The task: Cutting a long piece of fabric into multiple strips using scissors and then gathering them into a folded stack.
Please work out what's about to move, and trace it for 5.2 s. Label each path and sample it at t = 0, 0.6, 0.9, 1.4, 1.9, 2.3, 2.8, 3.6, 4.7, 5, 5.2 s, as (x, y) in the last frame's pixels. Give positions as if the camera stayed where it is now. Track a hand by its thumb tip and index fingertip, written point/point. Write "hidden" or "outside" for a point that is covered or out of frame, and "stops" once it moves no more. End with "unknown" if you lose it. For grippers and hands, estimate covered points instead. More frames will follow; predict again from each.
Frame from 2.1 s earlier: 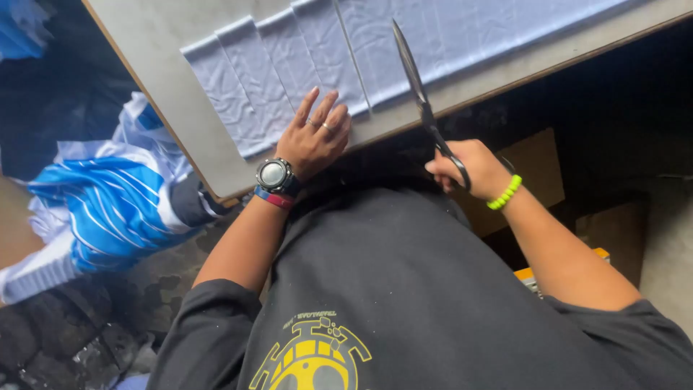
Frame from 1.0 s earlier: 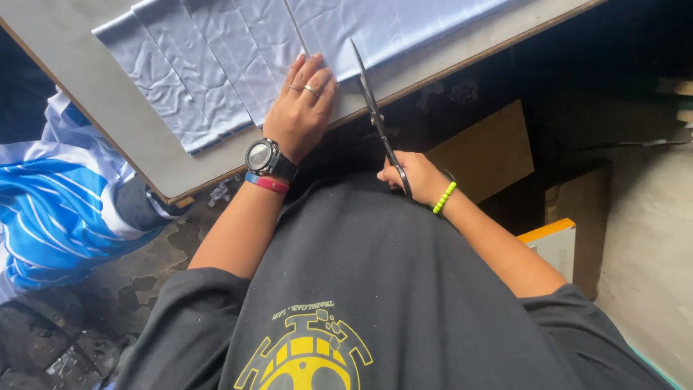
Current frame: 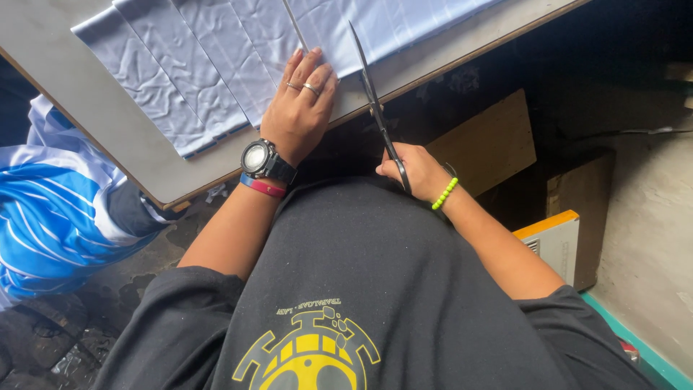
large black-handled scissors: (376, 108) (376, 110) (368, 86) (365, 68) (356, 46) (348, 29) (342, 9) (425, 114) (408, 72) (405, 63) (405, 53)
long pale lavender fabric: (287, 43) (288, 45) (289, 41) (293, 33) (302, 16) (312, 7) (317, 5) (313, 28) (303, 28) (307, 20) (310, 16)
left hand: (324, 80)/(335, 76) (327, 81)/(336, 75) (328, 81)/(335, 76) (328, 79)/(336, 75) (335, 82)/(335, 72) (334, 83)/(337, 70) (335, 83)/(338, 71) (359, 60)/(373, 56) stops
right hand: (381, 167)/(388, 175) (384, 167)/(395, 179) (376, 146)/(388, 156) (371, 127)/(378, 141) (361, 112)/(374, 130) (351, 97)/(366, 119) (346, 81)/(361, 102) (428, 170)/(437, 182) (412, 130)/(417, 144) (415, 124)/(419, 140) (409, 114)/(415, 131)

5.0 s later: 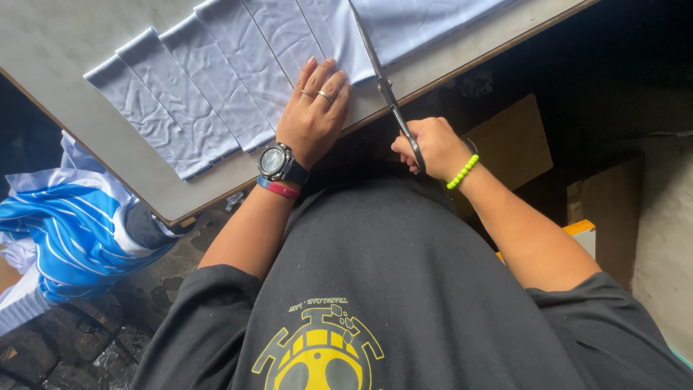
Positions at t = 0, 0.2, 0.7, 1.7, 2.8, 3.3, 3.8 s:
large black-handled scissors: (384, 87) (382, 78) (373, 58) (362, 22) (432, 96) (426, 88) (423, 62)
long pale lavender fabric: (284, 56) (286, 52) (295, 38) (305, 31) (318, 39) (316, 41) (317, 34)
left hand: (337, 89)/(348, 84) (339, 88)/(347, 84) (346, 89)/(349, 82) (347, 91)/(350, 81) (377, 68)/(388, 64) (379, 68)/(389, 64) (383, 67)/(388, 63)
right hand: (397, 144)/(402, 159) (390, 135)/(397, 151) (380, 121)/(394, 137) (369, 89)/(382, 108) (436, 153)/(449, 163) (432, 146)/(443, 157) (427, 122)/(435, 136)

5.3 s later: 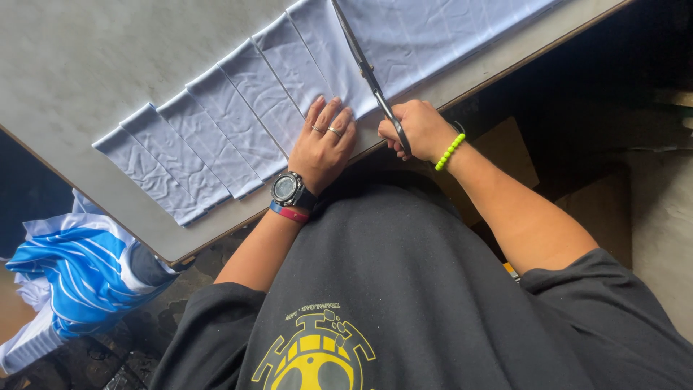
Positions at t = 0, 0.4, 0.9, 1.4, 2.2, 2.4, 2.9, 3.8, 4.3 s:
large black-handled scissors: (368, 74) (363, 61) (460, 158) (435, 132) (430, 120) (425, 108) (421, 95) (404, 48) (402, 42)
long pale lavender fabric: (309, 76) (314, 73) (322, 78) (320, 94) (317, 94) (317, 92) (327, 81) (337, 65) (339, 62)
left hand: (354, 125)/(354, 120) (355, 125)/(355, 120) (390, 111)/(389, 103) (380, 106)/(393, 101) (385, 107)/(395, 102) (385, 107)/(395, 102) (385, 107)/(393, 102) stops
right hand: (375, 130)/(389, 146) (369, 119)/(383, 135) (466, 207)/(474, 217) (441, 183)/(452, 193) (439, 170)/(446, 184) (432, 158)/(435, 170) (428, 148)/(435, 162) (406, 107)/(420, 123) (406, 104)/(419, 120)

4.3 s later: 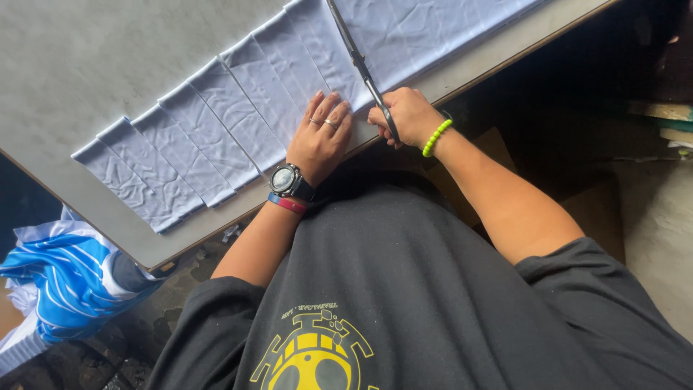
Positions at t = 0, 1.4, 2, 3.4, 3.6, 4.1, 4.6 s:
large black-handled scissors: (358, 60) (425, 118) (425, 116) (401, 53) (398, 45) (392, 31) (453, 81)
long pale lavender fabric: (298, 78) (315, 84) (313, 82) (325, 63) (327, 57) (341, 47) (352, 45)
left hand: (350, 119)/(352, 113) (378, 97)/(389, 92) (379, 96)/(389, 92) (384, 96)/(386, 91) (383, 96)/(386, 90) (385, 96)/(386, 91) (391, 98)/(393, 90)
right hand: (365, 117)/(379, 132) (431, 167)/(444, 176) (431, 162)/(438, 176) (404, 109)/(417, 124) (402, 102)/(416, 119) (397, 91)/(411, 107) (454, 137)/(469, 152)

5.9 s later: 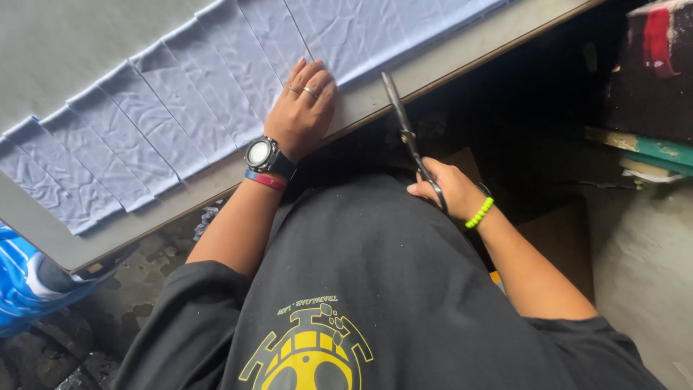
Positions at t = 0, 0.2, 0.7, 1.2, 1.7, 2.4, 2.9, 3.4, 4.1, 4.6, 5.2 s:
large black-handled scissors: (408, 136) (385, 127) (377, 112) (377, 111) (363, 82) (353, 57) (343, 31) (340, 22) (451, 134) (420, 108) (410, 95)
long pale lavender fabric: (254, 70) (244, 78) (241, 85) (246, 77) (255, 63) (264, 55) (267, 50) (271, 48) (271, 55) stops
left hand: (323, 90)/(334, 84) (326, 89)/(333, 84) (322, 89)/(331, 84) (326, 87)/(331, 84) (326, 89)/(331, 86) (331, 90)/(330, 82) (331, 89)/(330, 81) (332, 90)/(331, 82) (364, 75)/(373, 63) stops
right hand: (410, 187)/(424, 188) (391, 180)/(405, 180) (384, 167)/(396, 166) (384, 165)/(396, 169) (378, 140)/(386, 144) (359, 116)/(373, 125) (351, 94)/(363, 104) (344, 84)/(359, 93) (449, 183)/(465, 189) (426, 161)/(439, 164) (415, 151)/(428, 150)

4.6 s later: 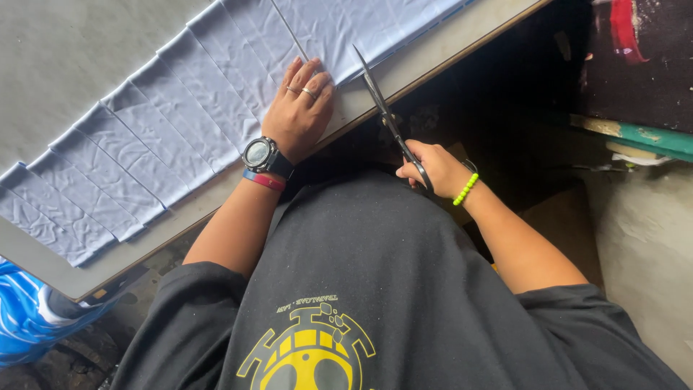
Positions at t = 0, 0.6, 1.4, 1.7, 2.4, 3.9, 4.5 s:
large black-handled scissors: (388, 118) (377, 107) (363, 79) (361, 78) (349, 52) outside outside
long pale lavender fabric: (233, 87) (229, 87) (231, 76) (228, 71) (237, 68) (229, 50) (272, 41)
left hand: (324, 90)/(332, 84) (326, 92)/(332, 86) (323, 89)/(330, 87) (323, 89)/(329, 85) (324, 88)/(328, 86) (312, 42)/outside (373, 42)/(350, 2)
right hand: (399, 169)/(411, 171) (386, 160)/(400, 159) (377, 136)/(388, 140) (376, 134)/(387, 139) (366, 112)/(374, 118) outside outside

